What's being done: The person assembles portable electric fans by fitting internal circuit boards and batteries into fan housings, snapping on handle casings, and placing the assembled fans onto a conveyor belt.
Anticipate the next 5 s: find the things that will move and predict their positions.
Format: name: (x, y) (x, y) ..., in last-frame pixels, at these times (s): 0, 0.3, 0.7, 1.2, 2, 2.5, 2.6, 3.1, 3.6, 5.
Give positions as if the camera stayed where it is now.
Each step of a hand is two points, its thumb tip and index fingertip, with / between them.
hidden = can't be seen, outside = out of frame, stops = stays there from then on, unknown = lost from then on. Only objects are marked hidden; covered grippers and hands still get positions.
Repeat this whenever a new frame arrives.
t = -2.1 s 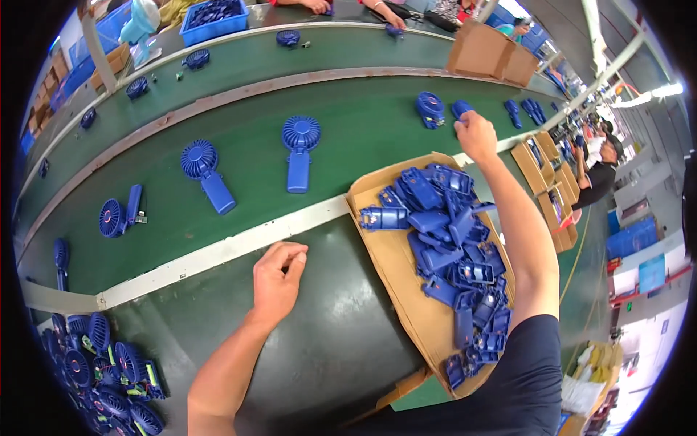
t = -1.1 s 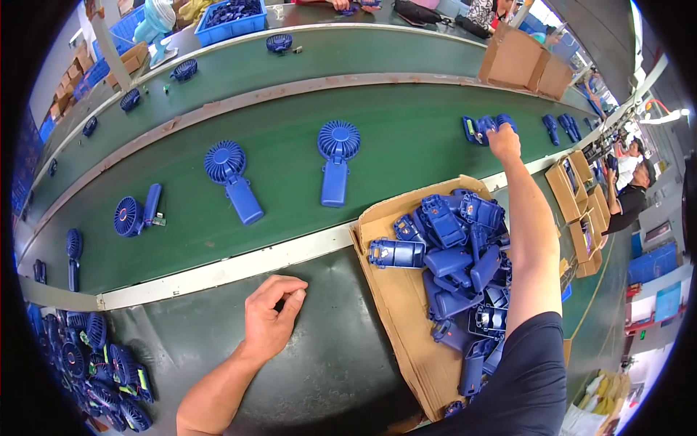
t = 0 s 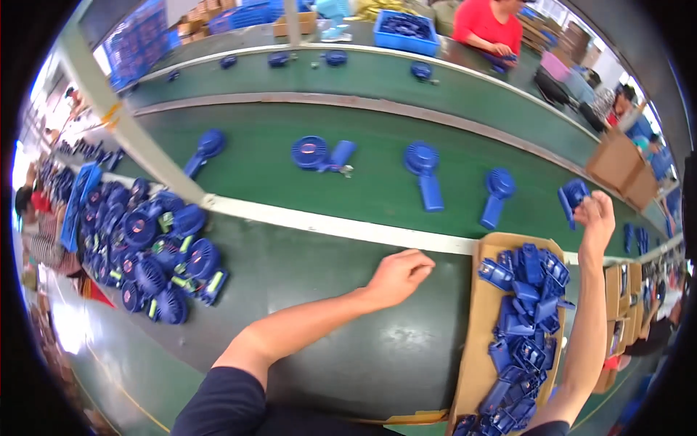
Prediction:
blue handheld fan: (574, 199) (487, 282) (382, 325) (360, 316) (357, 318) (360, 317) (358, 318) (373, 308) (336, 328) (340, 377)
blue fan with open handle: (316, 154) (316, 154) (339, 164) (167, 194) (56, 214) (80, 235) (83, 233) (75, 248) hidden hidden
left hand: (429, 269)/(430, 265) (396, 232)/(399, 220) (335, 184)/(324, 153) (185, 209)/(169, 172) (61, 210)/(53, 219) (84, 227)/(78, 237) (85, 231)/(81, 238) (88, 250)/(88, 248) (282, 352)/(283, 317) (328, 404)/(333, 397)
right hand: (588, 200)/(589, 195) (522, 282)/(528, 267) (400, 347)/(408, 332) (364, 346)/(366, 338) (361, 348)/(366, 339) (364, 348)/(372, 338) (365, 347)/(372, 337) (373, 316)/(391, 287) (317, 336)/(334, 319) (332, 391)/(356, 362)

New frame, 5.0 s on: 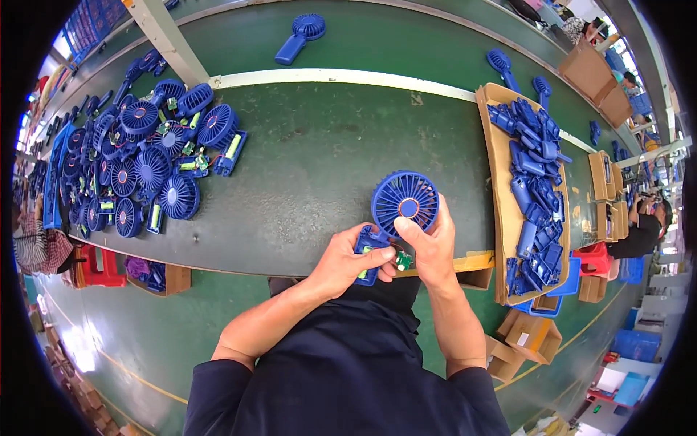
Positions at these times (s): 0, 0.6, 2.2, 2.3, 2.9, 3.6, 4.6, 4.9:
blue handheld fan: (396, 213) (391, 232) (369, 228) (369, 229) (378, 243) (366, 219) stops
left hand: (391, 248)/(390, 244) (378, 262)/(386, 254) (363, 243)/(371, 257) (364, 244)/(371, 259) (369, 261)/(367, 268) (363, 235)/(373, 247) (368, 251)/(379, 237) (365, 244)/(378, 239)
right hand: (398, 220)/(412, 188) (391, 239)/(393, 203) (404, 275)/(377, 259) (405, 278)/(378, 261) (398, 286)/(394, 278) (382, 260)/(382, 255) (382, 248)/(383, 243) (379, 250)/(379, 245)

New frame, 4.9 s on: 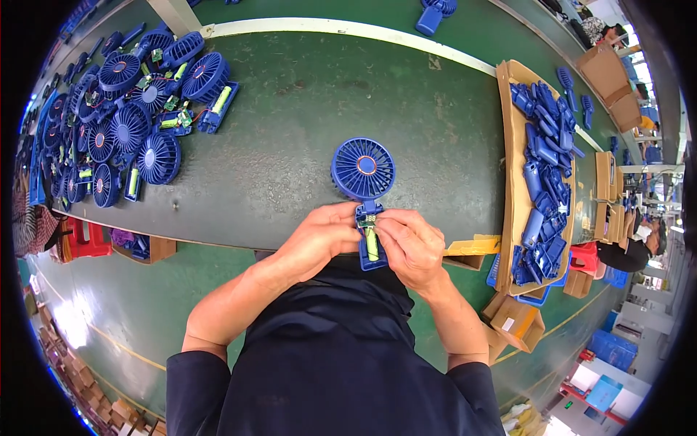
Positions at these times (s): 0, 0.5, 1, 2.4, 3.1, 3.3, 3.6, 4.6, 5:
blue handheld fan: (365, 190) (365, 192) (372, 197) (361, 192) (367, 194) (363, 189) (368, 191) (340, 167) (344, 175)
left hand: (365, 219)/(380, 214) (358, 210)/(374, 219) (364, 212)/(378, 222) (364, 222)/(374, 215) (365, 218)/(378, 219) (364, 211)/(377, 213) (365, 215)/(376, 220) (342, 197)/(351, 197) (349, 205)/(360, 203)
right hand: (380, 227)/(381, 222) (382, 235)/(381, 229) (387, 229)/(386, 221) (388, 226)/(385, 212) (376, 224)/(376, 212) (380, 218)/(381, 207) (384, 248)/(375, 239) (357, 237)/(366, 225) (359, 244)/(370, 231)

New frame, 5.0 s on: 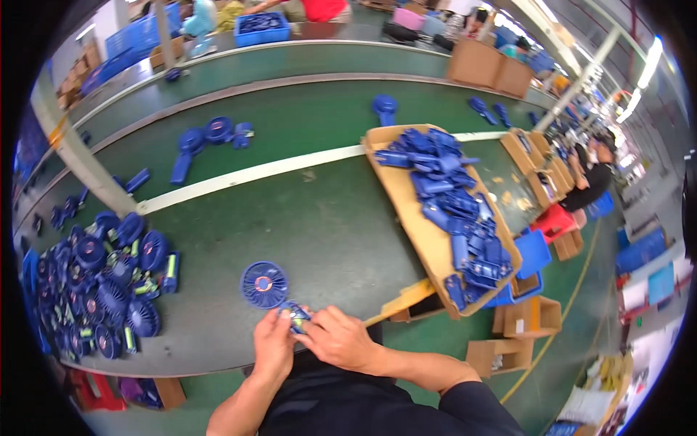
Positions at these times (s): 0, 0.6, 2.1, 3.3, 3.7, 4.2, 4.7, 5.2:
blue handheld fan: (271, 292) (273, 291) (274, 292) (281, 292) (299, 281) (299, 282) (315, 272) (312, 283)
blue plastic handle casing: hidden hidden (423, 209) (312, 244) stops
blue fan with open handle: (223, 131) (223, 131) (223, 131) (289, 118) (231, 128) (155, 219) stops
blue fan with open handle: (126, 184) (126, 184) (126, 184) (126, 184) (126, 184) (126, 184) (149, 166) (110, 262)
left hand: (286, 312)/(295, 307) (286, 307)/(296, 303) (284, 303)/(294, 299) (291, 304)/(303, 296) (307, 296)/(319, 297) (305, 298)/(320, 299) (326, 287)/(331, 298) (316, 296)/(328, 299)
right hand: (304, 336)/(306, 324) (305, 328)/(308, 318) (427, 216)/(427, 199) (308, 131)/(301, 114) (240, 136)/(245, 119) (168, 198)/(163, 184) (171, 149)/(176, 157) (126, 263)/(125, 245)

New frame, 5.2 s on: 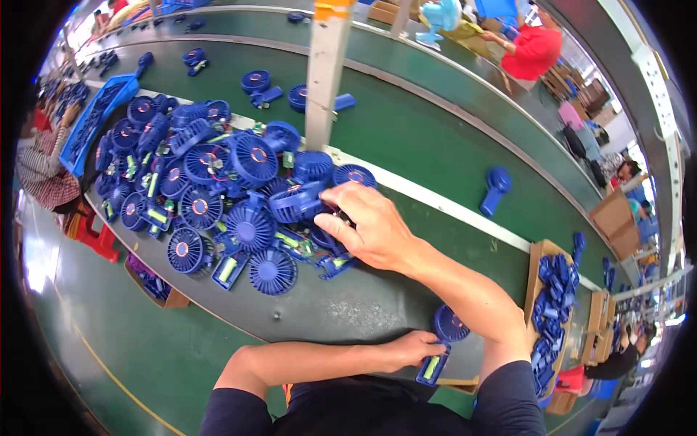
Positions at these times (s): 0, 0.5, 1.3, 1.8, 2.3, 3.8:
blue handheld fan: (446, 335) (454, 326) (453, 337) (462, 338) (453, 333) (457, 334)
blue plastic handle casing: (481, 311) (482, 309) (475, 345) (468, 337) (458, 353) (456, 358)
blue fan with open handle: (300, 204) (303, 227) stops
left hand: (445, 347)/(447, 352) (435, 337)/(439, 342) (422, 333)/(428, 332) (424, 331)/(444, 332) (422, 333)/(448, 334) (431, 340)/(442, 338)
right hand: (323, 221)/(329, 199) (484, 316)/(491, 300) (476, 351)/(471, 330) (458, 348)/(469, 330) (446, 365)/(462, 349) (443, 365)/(451, 352)

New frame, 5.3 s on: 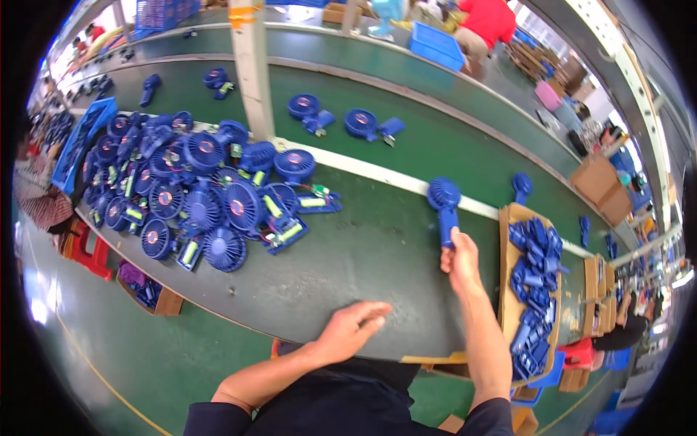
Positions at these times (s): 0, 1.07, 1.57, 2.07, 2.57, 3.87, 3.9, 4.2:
blue handheld fan: (444, 206) (498, 162) stops
blue plastic handle casing: (448, 229) (499, 178) stops
blue fan with open handle: (306, 109) (361, 89) (408, 116) (358, 87) (246, 130) hidden hidden hidden
blue fan with open handle: (364, 124) (364, 124) (406, 134) (341, 114) (266, 153) (265, 171) stops
blue fan with open handle: (217, 81) (217, 81) (217, 81) (217, 81) (217, 81) (285, 90) (285, 91) (309, 110)
left hand: (382, 322)/(387, 308) (366, 103)/(342, 77) (403, 150)/(409, 115) (351, 134)/(354, 74) (266, 181)/(254, 145) (298, 122)/(293, 109) (296, 124)/(290, 111) (307, 99)/(303, 98)
right hand: (456, 228)/(450, 241) (429, 189)/(428, 191) stops

